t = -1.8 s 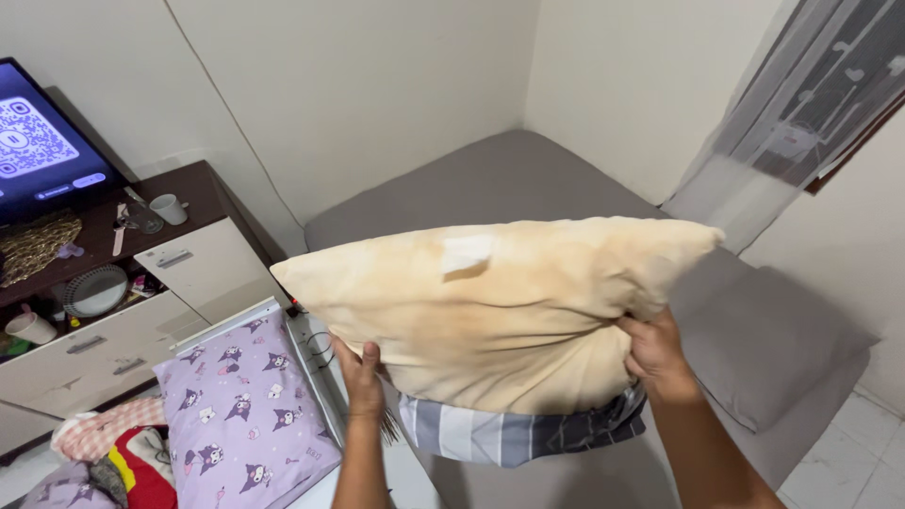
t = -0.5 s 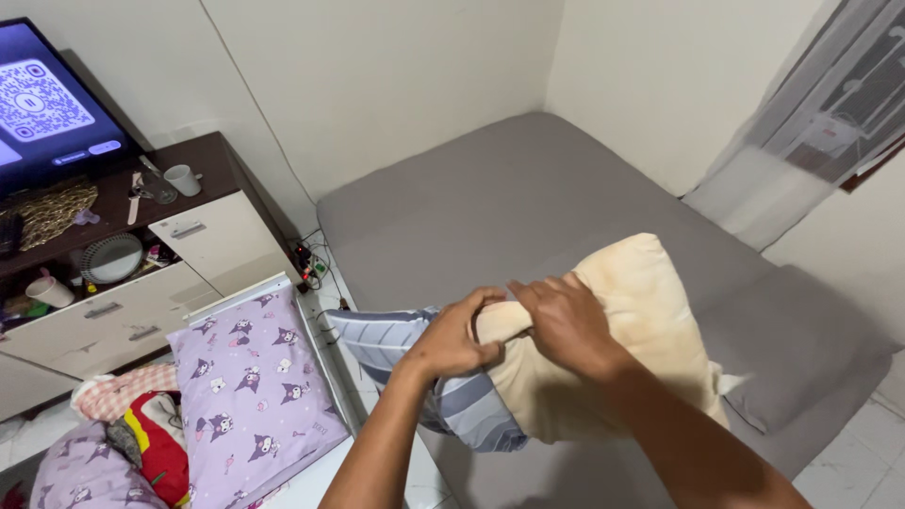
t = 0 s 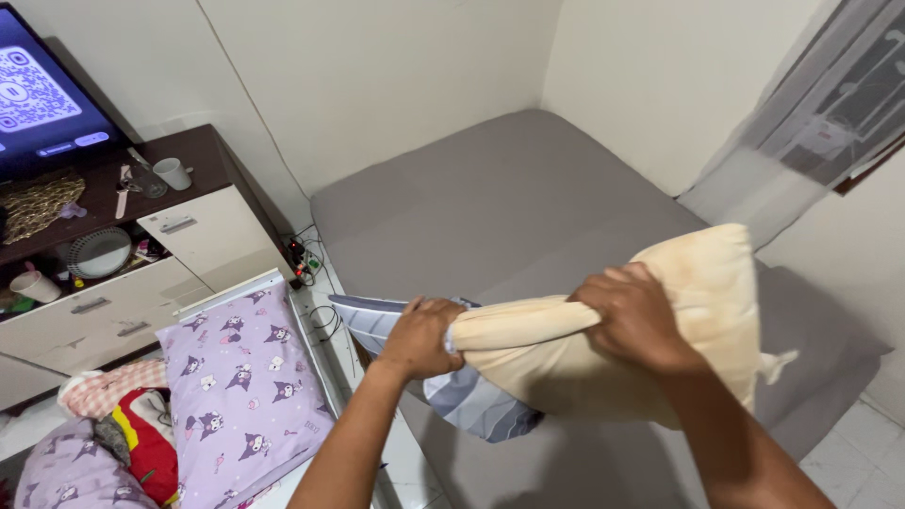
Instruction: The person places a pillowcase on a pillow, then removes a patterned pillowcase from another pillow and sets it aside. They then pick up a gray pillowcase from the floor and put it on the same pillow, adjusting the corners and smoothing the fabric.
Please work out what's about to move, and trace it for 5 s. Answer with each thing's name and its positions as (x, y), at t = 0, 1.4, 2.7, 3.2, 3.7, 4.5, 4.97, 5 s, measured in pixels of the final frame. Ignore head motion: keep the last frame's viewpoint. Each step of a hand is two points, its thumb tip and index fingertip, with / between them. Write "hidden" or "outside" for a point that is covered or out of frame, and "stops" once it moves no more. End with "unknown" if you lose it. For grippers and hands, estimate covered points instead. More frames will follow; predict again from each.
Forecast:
cream stained pillow: (615, 346) (574, 242) (440, 371) (445, 363) (459, 349) (513, 423) (456, 409) (456, 409)
navy patterned pillowcase: (445, 375) (490, 407) (630, 367) (623, 384) (631, 370) (587, 343) (576, 382) (583, 374)
left hand: (460, 357)/(464, 310) (457, 282)/(452, 259) (501, 340)/(499, 331) (463, 328)/(463, 318) (434, 329)/(430, 306) (521, 339)/(528, 337) (509, 352)/(518, 333) (504, 351)/(513, 334)
right hand: (584, 310)/(574, 308) (649, 359)/(669, 317) (544, 367)/(535, 313) (622, 359)/(612, 325) (634, 329)/(626, 311) (600, 353)/(586, 288) (627, 314)/(611, 303) (641, 307)/(624, 295)

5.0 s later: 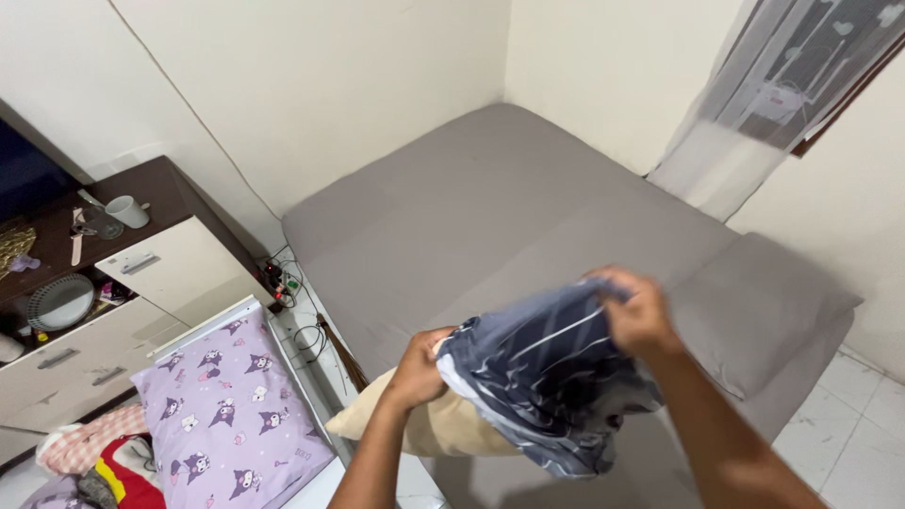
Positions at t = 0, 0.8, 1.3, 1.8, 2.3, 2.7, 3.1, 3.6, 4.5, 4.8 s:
cream stained pillow: (431, 421) (452, 416) (458, 400) (467, 371) (496, 373) (653, 416) (620, 507) stops
navy patterned pillowcase: (552, 370) (590, 351) (596, 371) (753, 325) (583, 495) (520, 508) outside (619, 450) (591, 413) (584, 426)
left hand: (471, 358)/(479, 338) (494, 359)/(496, 336) (461, 349)/(470, 323) (421, 355)/(429, 335) (488, 347)/(508, 327) (592, 443)/(605, 440) (499, 453)/(533, 435) (598, 413)/(596, 412) (454, 412)/(439, 377) (432, 381)/(447, 377)
right hand: (600, 296)/(582, 286) (632, 324)/(614, 259) (629, 298)/(615, 283) (875, 285)/(867, 277) (582, 411)/(548, 436) (615, 454)/(594, 446) (536, 482)/(532, 471) (653, 394)/(620, 369) (704, 328)/(693, 311) (722, 316)/(701, 326)

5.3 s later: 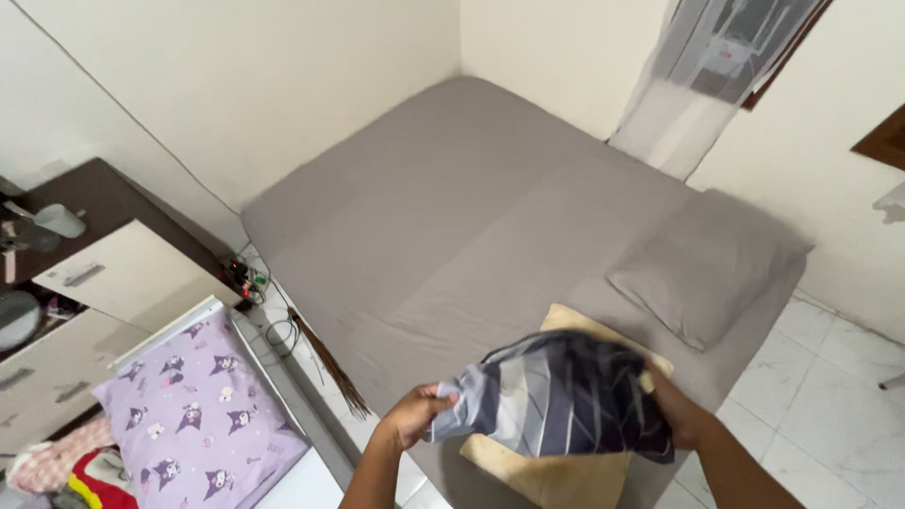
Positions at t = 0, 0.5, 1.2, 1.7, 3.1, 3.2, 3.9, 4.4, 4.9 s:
navy patterned pillowcase: (554, 399) (512, 396) (495, 409) (485, 371) (475, 350) (481, 350) (466, 342) (471, 368) (459, 370)
left hand: (456, 394)/(463, 392) (384, 345)/(390, 341) (378, 425)/(376, 397) (350, 352)/(358, 363) (466, 372)/(461, 348) (451, 364)/(458, 349) (398, 333)/(410, 326) (438, 339)/(421, 283) (443, 301)/(448, 297)
right hand: (652, 357)/(619, 392) (638, 340)/(635, 336) (601, 395)/(590, 369) (634, 332)/(621, 345) (466, 375)/(451, 355) (469, 374)/(453, 357) (531, 324)/(530, 321) (507, 327)/(500, 318) (539, 381)/(542, 377)

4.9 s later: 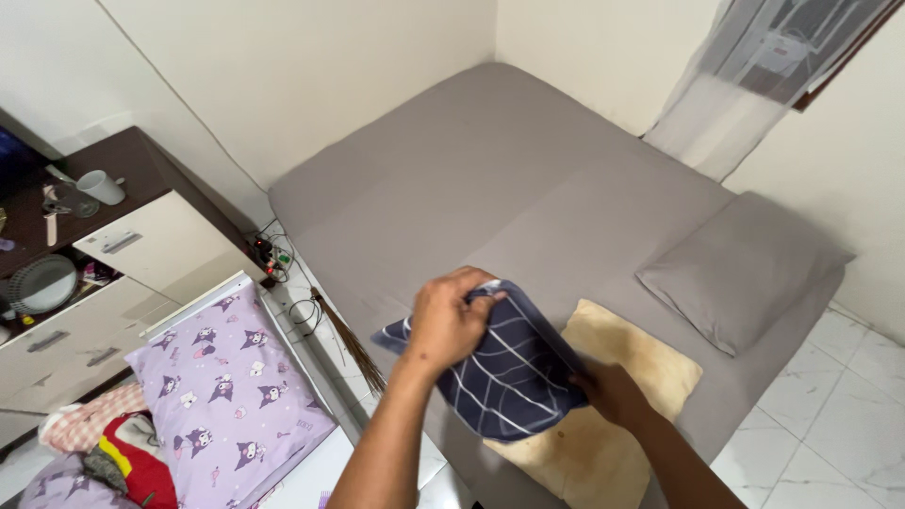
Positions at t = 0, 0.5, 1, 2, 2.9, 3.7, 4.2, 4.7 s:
navy patterned pillowcase: (498, 365) (499, 386) (538, 422) outside outside outside outside outside
left hand: (496, 295)/(502, 290) (503, 331)/(518, 317) (456, 350)/(448, 347) outside outside outside outside outside
right hand: (573, 379)/(575, 374) (546, 395)/(552, 323) (585, 377)/(564, 370) outside outside outside outside outside

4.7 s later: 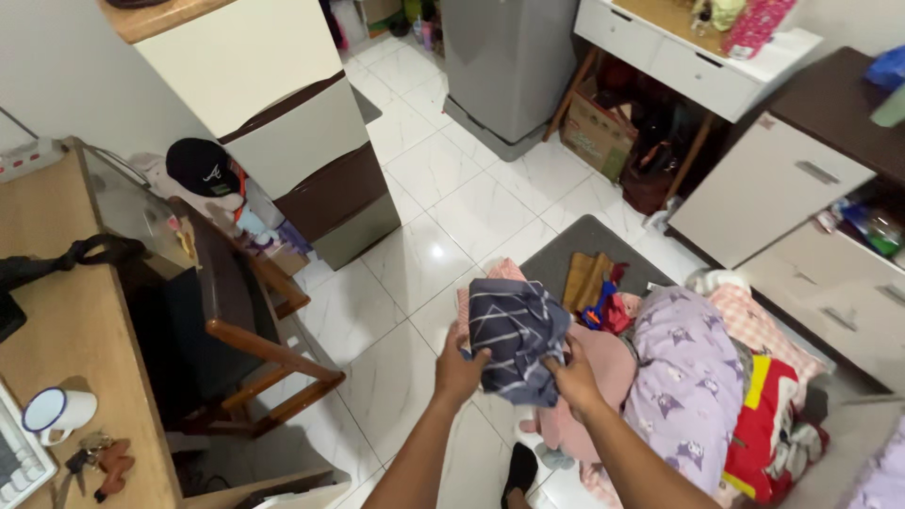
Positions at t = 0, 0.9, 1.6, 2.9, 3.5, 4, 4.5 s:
left hand: (488, 351)/(454, 322) (542, 357)/(546, 334) outside unknown
right hand: (545, 362)/(558, 336) (585, 373)/(590, 353) outside unknown

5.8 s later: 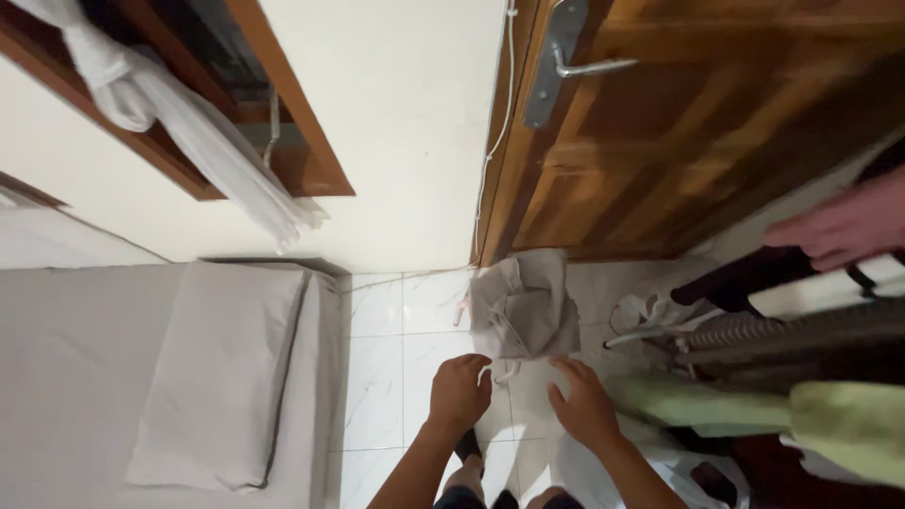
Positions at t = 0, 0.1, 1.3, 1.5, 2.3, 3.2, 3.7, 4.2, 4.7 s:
gray pillowcase: hidden hidden (494, 328) (491, 324) (542, 311) (418, 309) (406, 315) (398, 365) (320, 429)
gray cloth cover with ties: (523, 305) (523, 305) (559, 336) (544, 318) (624, 327) (525, 314) (520, 299) stops
left hand: (488, 372)/(489, 362) (485, 366)/(487, 358) (490, 349)/(470, 349) (488, 351)/(472, 354) (575, 356)/(581, 339) (404, 316)/(408, 311) (331, 339)/(359, 320) (280, 400)/(308, 406) (242, 455)/(238, 449)
right hand: (550, 385)/(553, 359) (547, 380)/(550, 358) (587, 324)/(594, 314) (530, 373)/(546, 329) (611, 323)/(607, 317) (520, 371)/(519, 366) (465, 325)/(455, 302) (429, 269)/(429, 278) (364, 347)/(375, 337)

